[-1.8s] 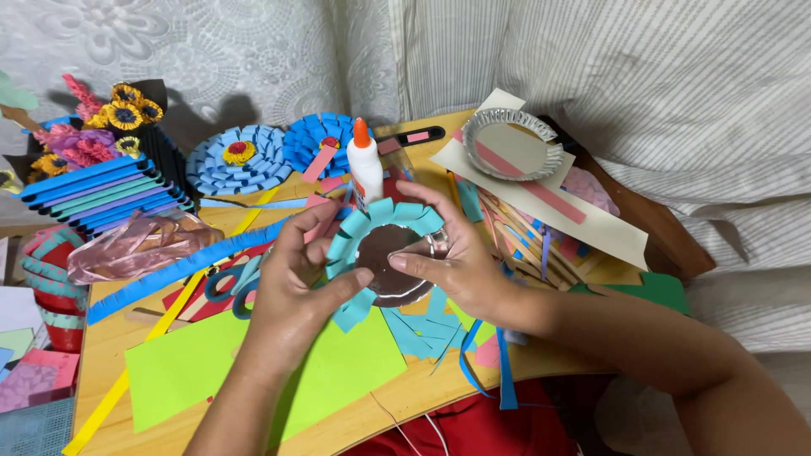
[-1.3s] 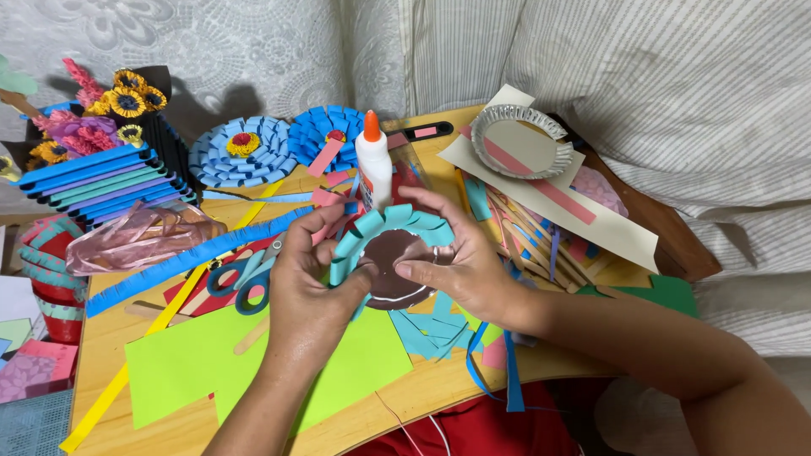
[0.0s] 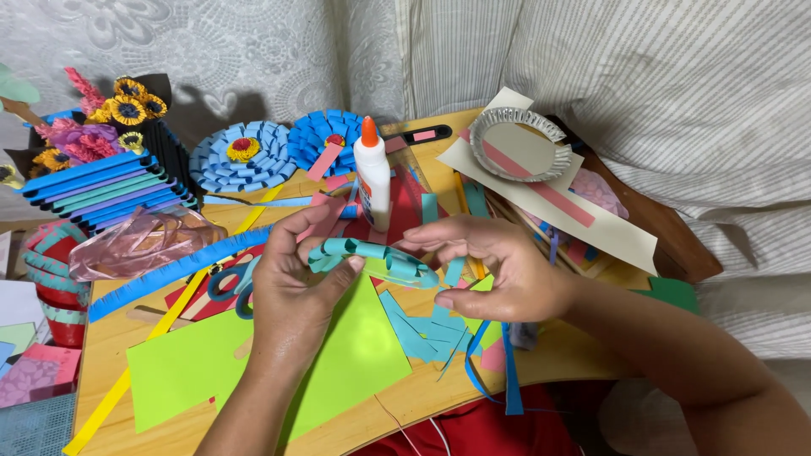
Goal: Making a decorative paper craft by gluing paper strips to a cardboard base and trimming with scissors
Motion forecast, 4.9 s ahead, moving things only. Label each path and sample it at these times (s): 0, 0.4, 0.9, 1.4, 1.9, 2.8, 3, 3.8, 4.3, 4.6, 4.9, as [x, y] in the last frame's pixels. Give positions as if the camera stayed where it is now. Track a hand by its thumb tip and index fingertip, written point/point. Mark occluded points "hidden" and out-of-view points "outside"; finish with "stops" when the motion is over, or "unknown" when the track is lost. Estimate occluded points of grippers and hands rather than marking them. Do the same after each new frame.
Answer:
foil plate with teal paper petals: [374, 265] [379, 258] [391, 264] [394, 272] [390, 293] [385, 262] [363, 242] [388, 286] [376, 302] [360, 317] [362, 316]
left hand: [362, 256]/[324, 200] [365, 259]/[323, 199] [371, 274]/[333, 212] [373, 273]/[326, 208] [377, 274]/[307, 190] [380, 276]/[343, 206] [364, 257]/[308, 204] [289, 222]/[290, 222] [365, 282]/[346, 207] [339, 270]/[304, 217] [341, 257]/[324, 220]
right hand: [437, 299]/[411, 237] [439, 267]/[414, 206] [417, 267]/[409, 185] [423, 251]/[402, 179] [420, 283]/[384, 200] [422, 237]/[409, 173] [402, 283]/[417, 175] [425, 218]/[399, 192] [448, 231]/[377, 188] [433, 235]/[410, 205] [443, 318]/[424, 305]

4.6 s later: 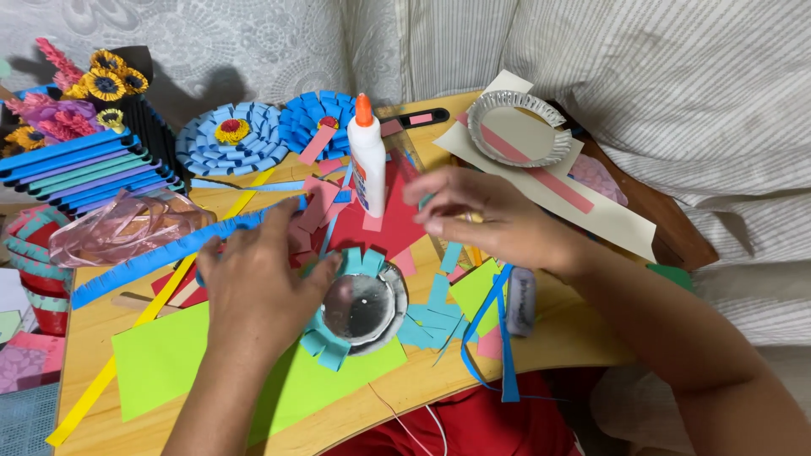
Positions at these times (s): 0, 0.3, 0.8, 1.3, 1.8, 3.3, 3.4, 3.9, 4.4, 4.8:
white glue bottle with orange cap: [366, 158] [366, 158] [366, 158] [366, 158] [366, 158] [362, 152] [359, 145] [289, 146] [201, 140] [215, 151]
short teal paper strip: hidden hidden [421, 284] [412, 257] [412, 255] [412, 238] [411, 236] [419, 205] [410, 209] [403, 219]
left hand: [334, 260]/[298, 205] [336, 247]/[318, 208] [336, 244]/[329, 201] [329, 232]/[316, 205] [360, 206]/[327, 160] [382, 186]/[354, 161] [378, 181]/[348, 149] [302, 189]/[269, 157] [121, 141]/[166, 130] [203, 157]/[178, 137]
right hand: [432, 224]/[408, 193] [441, 309]/[421, 296] [425, 320]/[418, 277] [422, 268]/[417, 247] [429, 258]/[417, 245] [422, 243]/[421, 241] [420, 240]/[418, 238] [421, 214]/[420, 193] [415, 218]/[409, 206] [409, 232]/[398, 212]

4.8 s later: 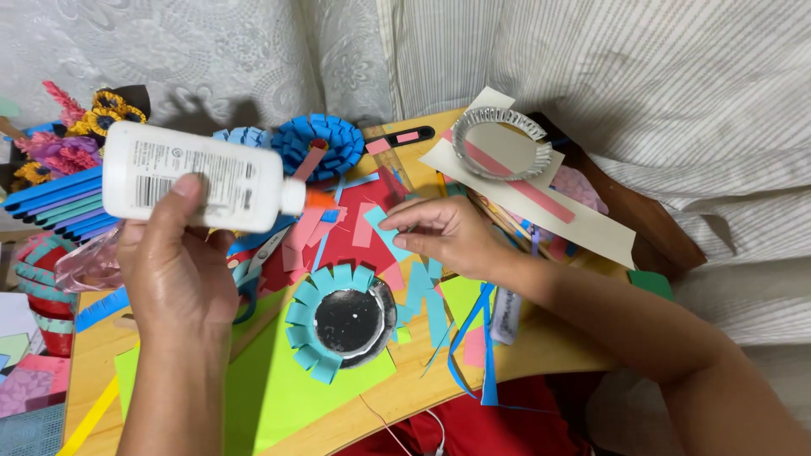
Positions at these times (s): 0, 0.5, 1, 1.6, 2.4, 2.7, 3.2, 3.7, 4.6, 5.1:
white glue bottle with orange cap: [203, 180] [262, 192] [256, 190] [261, 191] [262, 192] [261, 191] [247, 192] [312, 175] [371, 182] [371, 182]
short teal paper strip: [388, 232] [387, 249] [385, 248] [383, 248] [382, 249] [382, 248] [390, 240] [417, 196] [418, 205] [388, 250]
left hand: [193, 184]/[170, 166] [262, 193]/[234, 170] [258, 188]/[228, 172] [262, 197]/[220, 178] [265, 196]/[222, 178] [265, 196]/[223, 181] [251, 194]/[208, 180] [360, 194]/[372, 193] [388, 255]/[391, 250] [386, 281]/[378, 258]
right hand: [394, 244]/[383, 226] [397, 262]/[379, 241] [395, 263]/[378, 235] [394, 266]/[376, 235] [395, 265]/[376, 237] [395, 263]/[376, 238] [401, 255]/[382, 227] [438, 202]/[418, 190] [435, 216]/[422, 200] [405, 260]/[393, 250]

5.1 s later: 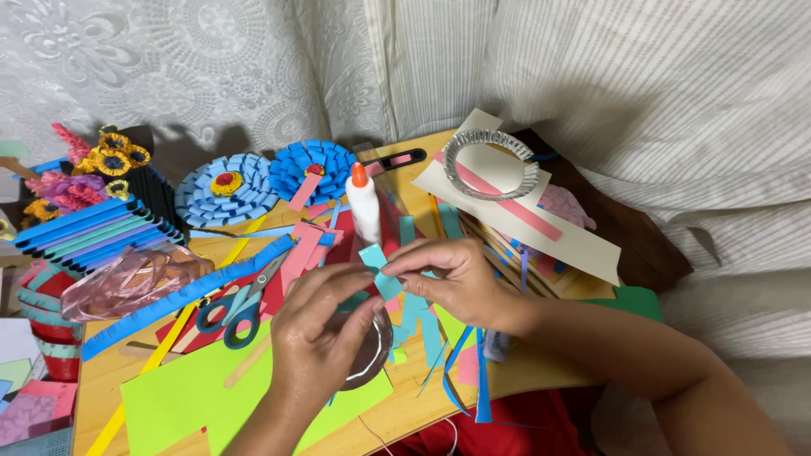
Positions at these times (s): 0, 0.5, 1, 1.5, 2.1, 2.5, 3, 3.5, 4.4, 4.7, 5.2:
short teal paper strip: [381, 271] [379, 277] [376, 280] [377, 281] [378, 283] [376, 285] stops
left hand: [380, 302]/[372, 281] [373, 298]/[371, 297] [373, 297]/[371, 299] [373, 297]/[370, 302] [373, 298]/[368, 306] [367, 293]/[363, 292] [367, 293]/[365, 296] [367, 294]/[367, 297] [371, 293]/[371, 296] [369, 295]/[372, 300] [375, 299]/[372, 291]
right hand: [398, 280]/[386, 271] [386, 302]/[379, 241] [384, 298]/[373, 267] [385, 295]/[377, 273] [384, 290]/[380, 279] [381, 292]/[376, 282] [380, 295]/[373, 278] [382, 290]/[381, 282] stops

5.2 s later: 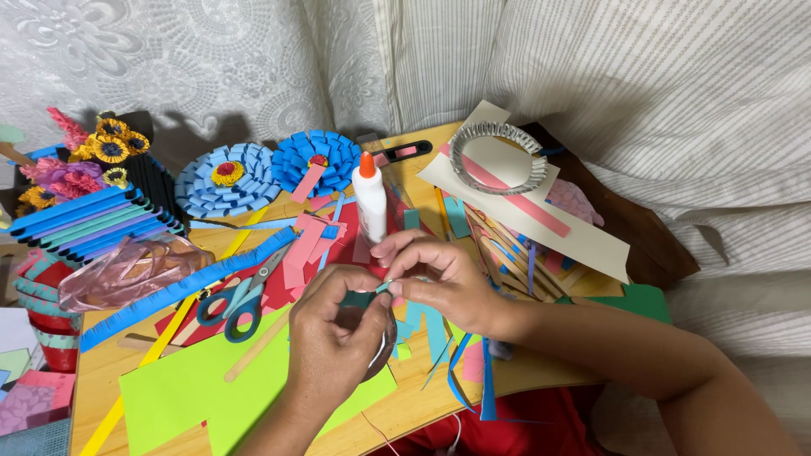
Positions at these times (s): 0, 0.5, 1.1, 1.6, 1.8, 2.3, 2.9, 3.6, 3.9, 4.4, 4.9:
short teal paper strip: [384, 288] [379, 293] [383, 306] [382, 304] [381, 300] [382, 299] [391, 299] [394, 298] [397, 301] [393, 301] [388, 292]
left hand: [383, 297]/[380, 288] [370, 293]/[371, 299] [375, 301]/[372, 306] [376, 300]/[370, 306] [375, 300]/[371, 306] [376, 298]/[373, 306] [382, 308]/[378, 313] [398, 318]/[380, 302] [403, 317]/[381, 304] [411, 323]/[379, 306] [413, 324]/[376, 309]
right hand: [391, 288]/[390, 283] [393, 282]/[378, 272] [401, 276]/[371, 288] [390, 284]/[375, 285] [397, 273]/[383, 276] [417, 267]/[381, 273] [399, 295]/[390, 294] [399, 290]/[401, 289] [398, 297]/[400, 296] [396, 295]/[399, 294] [394, 287]/[398, 284]

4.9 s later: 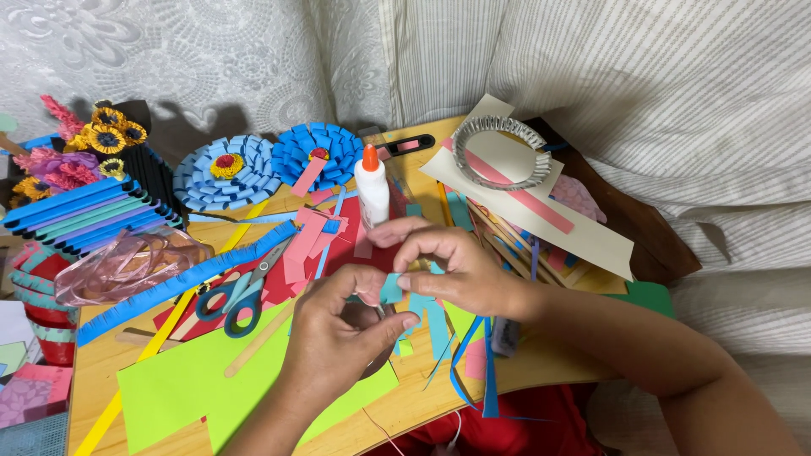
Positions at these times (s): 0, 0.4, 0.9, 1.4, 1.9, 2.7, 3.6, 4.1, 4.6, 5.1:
foil plate with teal paper petals: [356, 333] [356, 333] [356, 333] [356, 333] [341, 336] [342, 343] [341, 337] stops
short teal paper strip: [392, 288] [388, 293] [389, 307] [323, 264] [319, 259] [306, 252] [320, 299] stops
left hand: [416, 320]/[379, 305] [374, 287]/[395, 275] [380, 301]/[385, 266] [312, 264]/[307, 236] [311, 258]/[309, 238] [294, 249]/[293, 231] [309, 292]/[318, 276] [314, 299]/[322, 288] stops
right hand: [398, 283]/[401, 279] [407, 285]/[401, 282] [393, 297]/[391, 294] [383, 325]/[389, 291] [400, 428]/[337, 362] [362, 415]/[351, 364] [369, 322]/[354, 309] [357, 320]/[338, 308] [355, 322]/[333, 317] [355, 322]/[328, 318]

